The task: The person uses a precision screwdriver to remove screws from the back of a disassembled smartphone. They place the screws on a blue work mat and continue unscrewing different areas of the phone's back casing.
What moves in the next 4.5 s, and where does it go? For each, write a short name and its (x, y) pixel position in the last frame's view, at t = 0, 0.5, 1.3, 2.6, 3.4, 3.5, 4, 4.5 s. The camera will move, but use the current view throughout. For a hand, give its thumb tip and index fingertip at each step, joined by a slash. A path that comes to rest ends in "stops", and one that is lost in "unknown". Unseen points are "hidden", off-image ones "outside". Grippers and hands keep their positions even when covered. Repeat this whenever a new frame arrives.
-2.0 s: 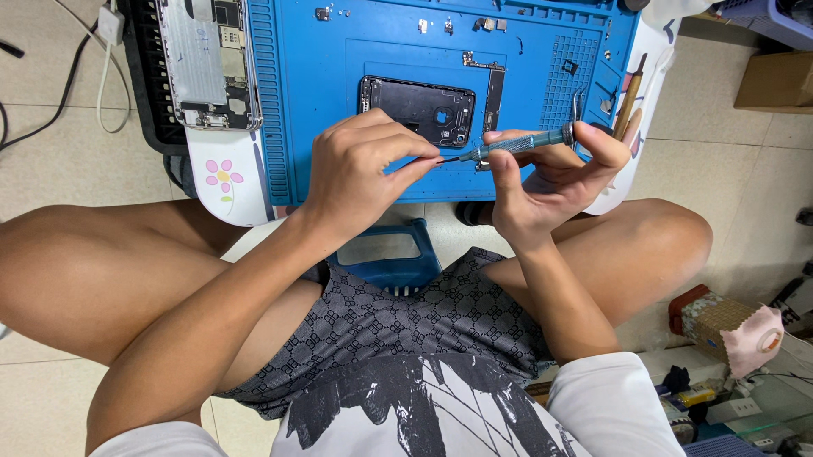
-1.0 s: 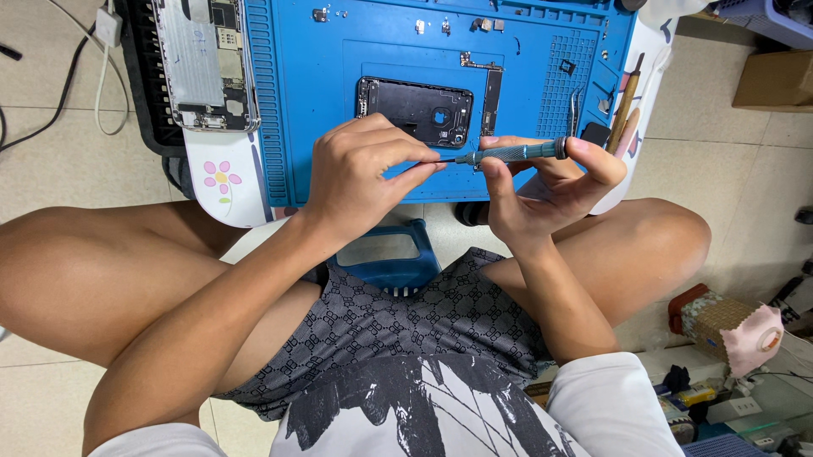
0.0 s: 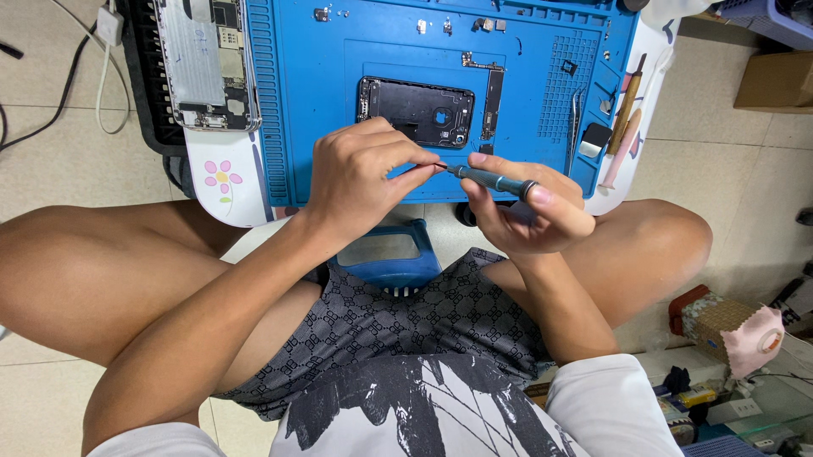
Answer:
blue precision screwdriver: (490, 179) (487, 177) (511, 153) (444, 66) (419, 73) stops
left hand: (429, 158)/(434, 162) (433, 160)/(436, 165) (434, 154)/(439, 161) (401, 166)/(376, 100) stops
right hand: (465, 180)/(535, 172) (464, 178)/(516, 171) (493, 157)/(569, 139) (432, 71)/(476, 60) (408, 78)/(443, 65) (407, 78)/(444, 66) (405, 76)/(441, 65) (404, 79)/(435, 71)

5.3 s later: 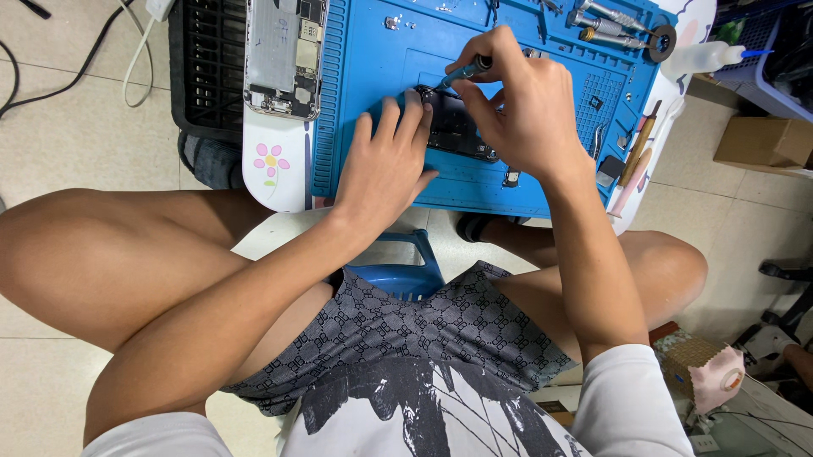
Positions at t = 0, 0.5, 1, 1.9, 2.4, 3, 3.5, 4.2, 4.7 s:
right hand: (455, 82)/(469, 62) (441, 74)/(476, 63) (435, 78)/(492, 74) (449, 88)/(464, 71) (433, 80)/(493, 95) (429, 73)/(469, 108) (422, 86)/(465, 81) (435, 79)/(494, 107) (435, 81)/(480, 85)

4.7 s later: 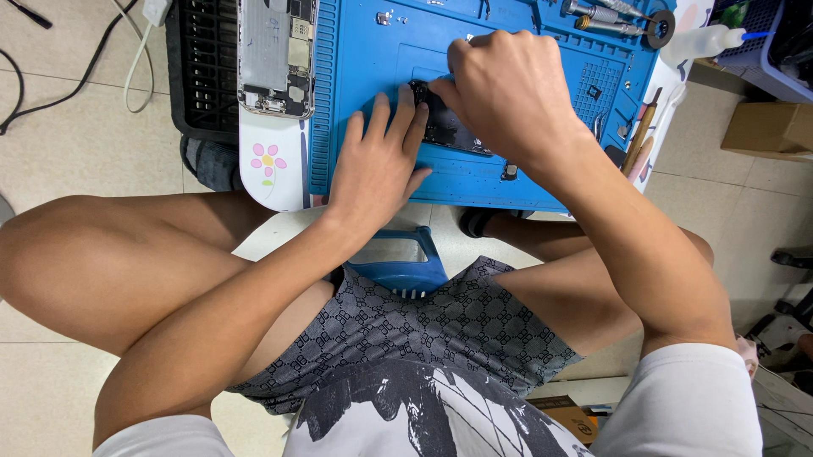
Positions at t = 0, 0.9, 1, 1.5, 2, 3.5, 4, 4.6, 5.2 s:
blue precision screwdriver: hidden hidden hidden (545, 82) (545, 74) outside outside outside (536, 118)
black phone back casing: (451, 121) (443, 125) (444, 124) (458, 119) (457, 119) (455, 118) (458, 116) (458, 116) (477, 124)
left hand: (428, 168)/(421, 102) (426, 168)/(420, 101) (426, 168)/(420, 101) (430, 170)/(422, 98) (429, 170)/(425, 101) (426, 178)/(426, 109) (408, 166)/(413, 104) (413, 165)/(414, 104) (491, 118)/(507, 106)
right hand: (432, 76)/(478, 79) (425, 74)/(480, 107) (427, 68)/(479, 109) (547, 84)/(544, 70) (526, 82)/(530, 67) outside unknown

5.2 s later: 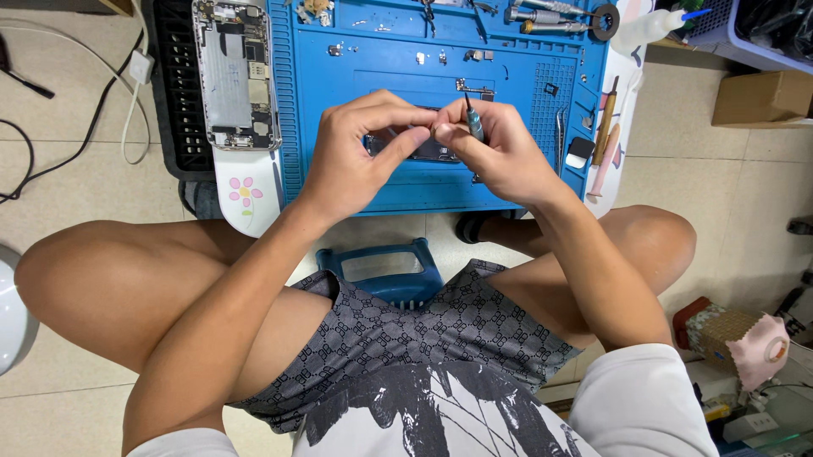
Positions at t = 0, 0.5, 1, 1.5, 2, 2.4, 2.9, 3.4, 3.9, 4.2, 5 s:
blue precision screwdriver: (474, 122) (492, 129) (482, 131) (438, 109) (441, 115) (472, 112) (450, 126) (447, 132) (444, 137) (456, 129) (456, 128)
black phone back casing: (419, 140) (419, 140) (419, 140) (419, 140) (414, 133) (430, 130) (437, 155) (440, 162) (440, 162) (444, 158) (448, 168)
left hand: (426, 128)/(437, 116) (442, 116)/(445, 112) (443, 118)/(447, 112) (392, 119)/(379, 93) (389, 112)/(381, 109) (396, 101)/(404, 101) (408, 119)/(420, 120) (413, 135)/(419, 121) (423, 139)/(424, 119) (424, 133)/(425, 119) (416, 145)/(419, 137)
right hand: (438, 128)/(435, 137) (449, 132)/(451, 121) (450, 125)/(451, 122) (429, 114)/(431, 109) (431, 117)/(433, 114) (450, 110)/(454, 113) (444, 133)/(438, 130) (447, 140)/(439, 128) (447, 143)/(441, 131) (459, 136)/(448, 121) (442, 139)/(443, 131)

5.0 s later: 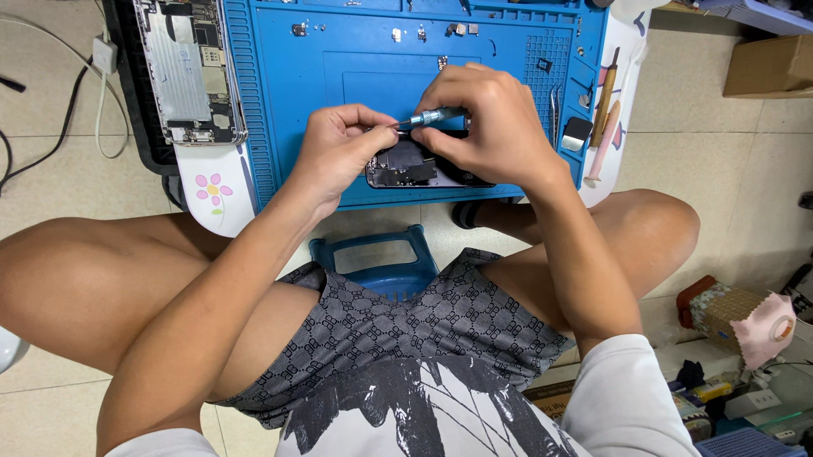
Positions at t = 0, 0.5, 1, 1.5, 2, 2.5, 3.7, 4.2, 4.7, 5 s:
blue precision screwdriver: (434, 117) (439, 115) (431, 135) (446, 142) (444, 162) (444, 171) (506, 135) (468, 121) (471, 124) (460, 130)
black phone back casing: (427, 161) (429, 167) (423, 176) (425, 158) (421, 149) (422, 148) (427, 177) (416, 182) stops
left hand: (395, 135)/(399, 126) (399, 133)/(403, 130) (395, 131)/(404, 133) (388, 104)/(405, 107) (391, 106)/(410, 101) (395, 112)/(417, 104) (426, 139)/(430, 127) (420, 134)/(426, 133) (406, 131)/(415, 132) (409, 137)/(418, 137)
right hand: (419, 129)/(420, 121) (416, 129)/(416, 127) (418, 143)/(411, 137) (436, 128)/(418, 126) (462, 133)/(420, 127) (471, 122)/(421, 129) (452, 126)/(455, 132) (433, 127)/(435, 130) (436, 128)/(434, 129) (433, 136)/(427, 134)

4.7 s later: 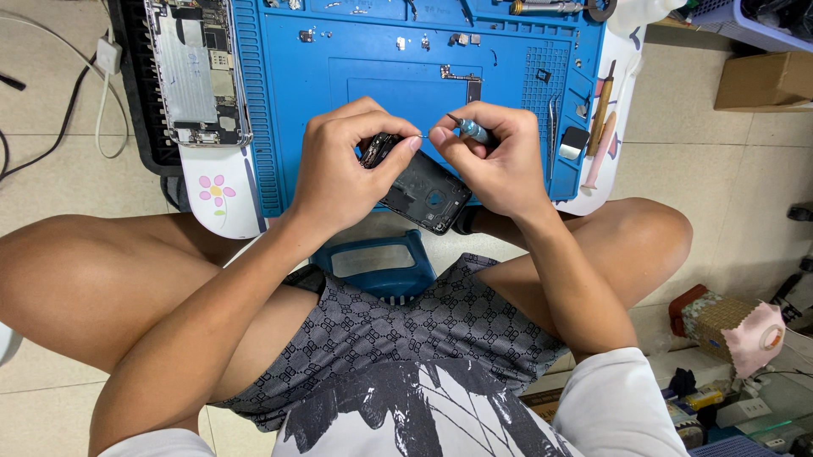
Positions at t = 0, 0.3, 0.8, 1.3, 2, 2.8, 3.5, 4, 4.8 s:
blue precision screwdriver: (473, 131) (462, 137) (453, 146) (435, 159) (429, 173) (440, 153) (434, 185) (528, 88) (557, 94)
black phone back casing: (417, 184) (417, 188) (422, 172) (423, 161) (428, 162) (430, 166) (438, 230) (458, 179) (457, 156)
left hand: (410, 136)/(418, 137) (412, 142)/(421, 142) (404, 147)/(416, 121) (404, 139)/(414, 115) (413, 137)/(416, 123) (410, 135)/(405, 122) (415, 192)/(409, 201) (413, 161)/(418, 172) (407, 144)/(415, 148)
right hand: (438, 134)/(436, 135) (435, 142)/(430, 140) (435, 140)/(434, 140) (430, 130)/(428, 132) (437, 136)/(435, 142) (430, 132)/(430, 134) (432, 193)/(446, 201) (497, 100)/(477, 111) (525, 101)/(513, 120)

